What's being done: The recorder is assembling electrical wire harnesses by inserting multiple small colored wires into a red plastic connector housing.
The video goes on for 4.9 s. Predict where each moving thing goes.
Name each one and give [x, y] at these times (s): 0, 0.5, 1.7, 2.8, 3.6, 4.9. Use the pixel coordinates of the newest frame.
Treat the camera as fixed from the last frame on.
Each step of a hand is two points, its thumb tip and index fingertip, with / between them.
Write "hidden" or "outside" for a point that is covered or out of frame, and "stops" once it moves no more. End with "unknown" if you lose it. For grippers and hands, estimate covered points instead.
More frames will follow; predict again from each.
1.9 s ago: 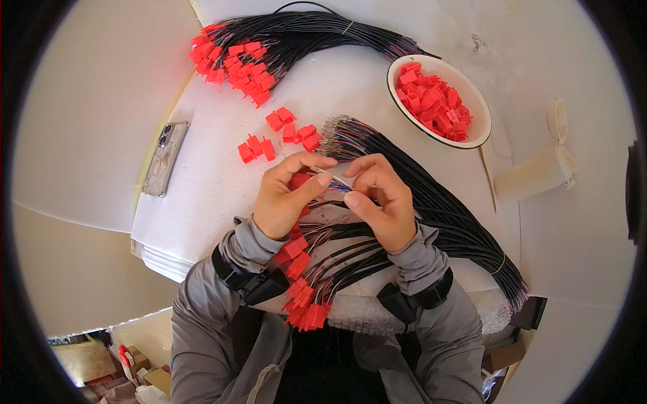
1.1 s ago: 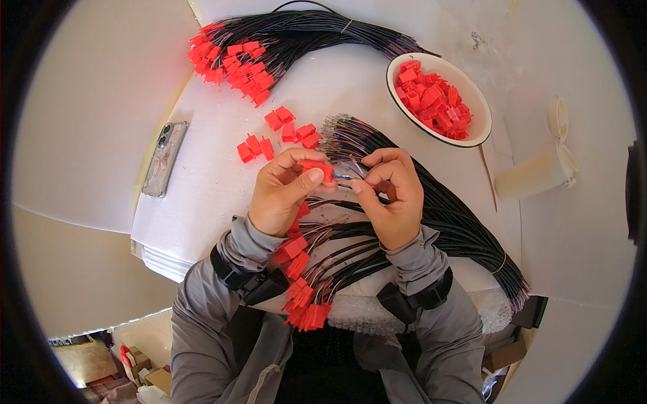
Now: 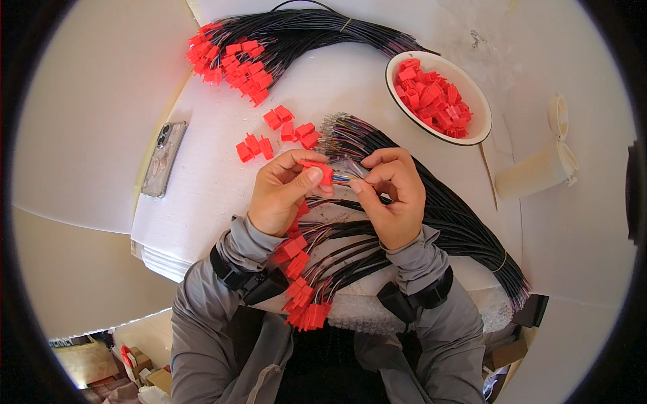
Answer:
left hand: [313, 169]/[322, 157] [322, 176]/[327, 155] [328, 185]/[334, 164] [323, 182]/[330, 155] [322, 184]/[330, 156] [321, 176]/[324, 153]
right hand: [357, 183]/[370, 180] [360, 183]/[366, 176] [359, 186]/[358, 180] [360, 189]/[363, 185] [360, 189]/[362, 187] [370, 175]/[371, 172]

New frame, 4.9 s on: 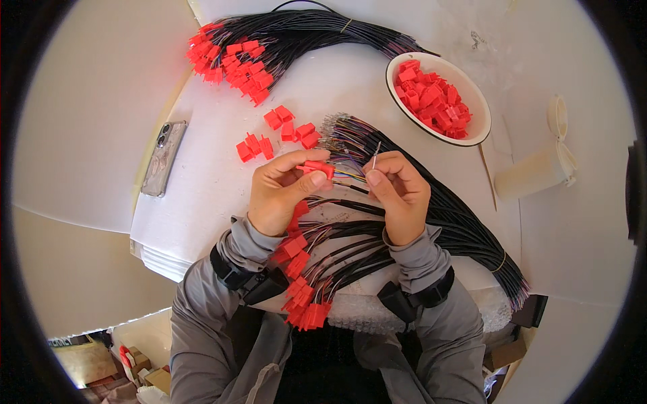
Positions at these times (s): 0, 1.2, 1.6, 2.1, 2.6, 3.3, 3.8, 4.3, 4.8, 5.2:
black cable with colored wires: [358, 177] [354, 182] [353, 182] [352, 182] [351, 181] [350, 182] [360, 186] stops
right hand: [370, 176]/[371, 173] [351, 195]/[365, 188] [365, 184]/[377, 183] [362, 186]/[377, 185] [358, 187]/[365, 177] [361, 188]/[364, 180] [373, 176]/[376, 171] [365, 184]/[360, 179] [379, 175]/[377, 171] [371, 182]/[371, 174]

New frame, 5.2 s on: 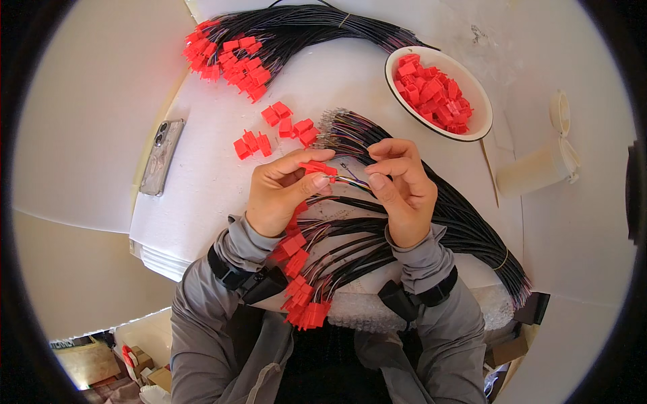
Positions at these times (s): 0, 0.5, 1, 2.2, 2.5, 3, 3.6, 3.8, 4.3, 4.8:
red plastic connector housing: [320, 169] [309, 165] [310, 174] [303, 172] [303, 171] [293, 181] [301, 186] [303, 185] [296, 179] [298, 181]
black cable with colored wires: [360, 184] [354, 171] [355, 170] [346, 175] [345, 176] [339, 182] [336, 190] stops
left hand: [324, 178]/[328, 153] [308, 165]/[311, 152] [322, 187]/[308, 161] [316, 182]/[297, 167] [314, 181]/[300, 164] [323, 185]/[310, 163] [329, 187]/[317, 175] [330, 186]/[319, 173] [315, 171]/[315, 163] [322, 174]/[320, 162]
right hand: [370, 179]/[370, 171] [371, 177]/[377, 171] [364, 177]/[369, 169] [360, 183]/[363, 176] [360, 185]/[363, 177] [356, 190]/[357, 181] [347, 199]/[354, 197] [343, 203]/[353, 200] [344, 200]/[349, 195] [343, 205]/[350, 198]

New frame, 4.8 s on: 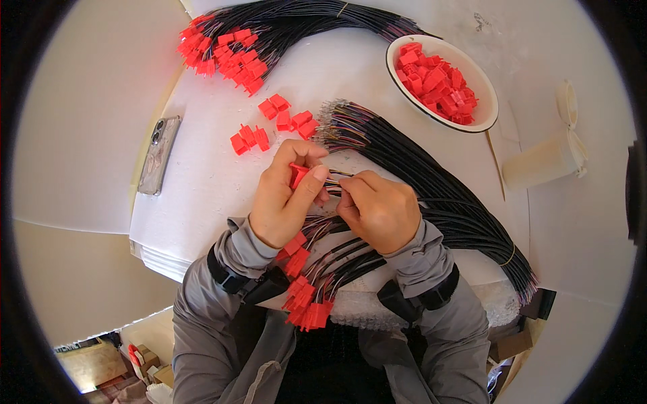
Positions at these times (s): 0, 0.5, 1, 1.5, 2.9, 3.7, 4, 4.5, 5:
red plastic connector housing: [297, 176] [292, 167] [295, 165] [300, 172] [321, 164] [329, 173] stops
black cable with colored wires: [336, 186] [339, 181] [339, 189] [343, 188] [358, 174] [353, 180] stops
left hand: [321, 169]/[319, 156] [306, 155]/[305, 146] [307, 155]/[306, 153] [316, 163]/[313, 161] [322, 174]/[319, 146] [327, 185]/[328, 158] stops
right hand: [344, 200]/[352, 193] [355, 195]/[357, 188] [350, 204]/[360, 199] [349, 198]/[361, 204] [366, 186]/[372, 182] [362, 188]/[370, 183] stops

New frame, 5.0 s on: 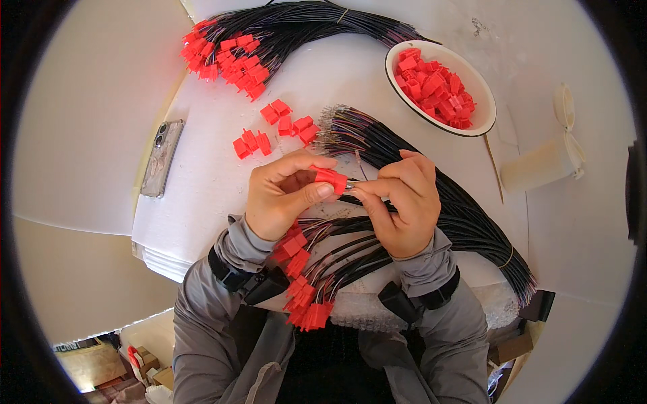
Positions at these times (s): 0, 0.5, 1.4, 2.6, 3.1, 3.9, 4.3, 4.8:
red plastic connector housing: [331, 180] [328, 174] [330, 181] [329, 176] [325, 170] [322, 168] [317, 162] [319, 163]
left hand: [327, 188]/[332, 161] [322, 178]/[327, 155] [324, 183]/[333, 167] [328, 188]/[325, 162] [325, 183]/[323, 154] [321, 179]/[321, 151] [312, 167]/[315, 146] [313, 167]/[315, 149]
right hand: [360, 193]/[366, 187] [364, 188]/[370, 182] [367, 195]/[371, 187] [364, 192]/[369, 185] [364, 190]/[368, 182] [355, 190]/[359, 184] [364, 182]/[372, 180] [367, 183]/[377, 179]

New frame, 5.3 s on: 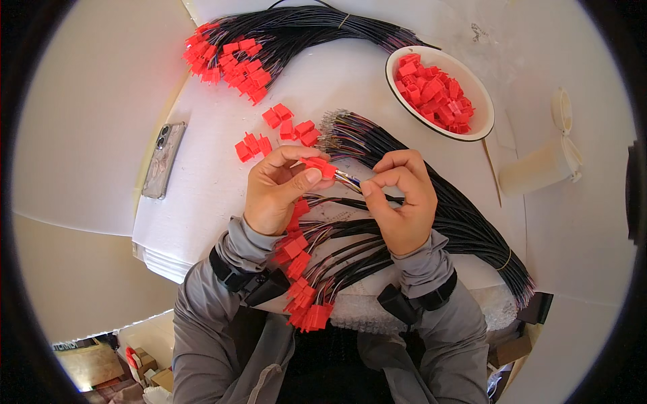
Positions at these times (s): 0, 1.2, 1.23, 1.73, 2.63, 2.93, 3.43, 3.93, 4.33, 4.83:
red plastic connector housing: [319, 168] [326, 176] [328, 177] [323, 169] [325, 172] [324, 174] [324, 170] [317, 167] [308, 159] [304, 190]
black cable with colored wires: [355, 184] [353, 190] [351, 190] [352, 185] [345, 191] [344, 193] [344, 191] [349, 182] stops
left hand: [315, 170]/[317, 152] [322, 186]/[322, 159] [322, 186]/[322, 160] [319, 178]/[320, 155] [322, 178]/[323, 154] [323, 180]/[324, 156] [324, 178]/[326, 154] [309, 168]/[315, 150] [302, 161]/[306, 144] [326, 186]/[333, 169]
right hand: [367, 188]/[375, 184] [362, 190]/[369, 188] [360, 192]/[367, 190] [364, 187]/[366, 182] [355, 196]/[360, 194] [355, 199]/[360, 196] [355, 193]/[357, 188] [355, 189]/[354, 188] [353, 186]/[356, 179] [360, 186]/[359, 177]

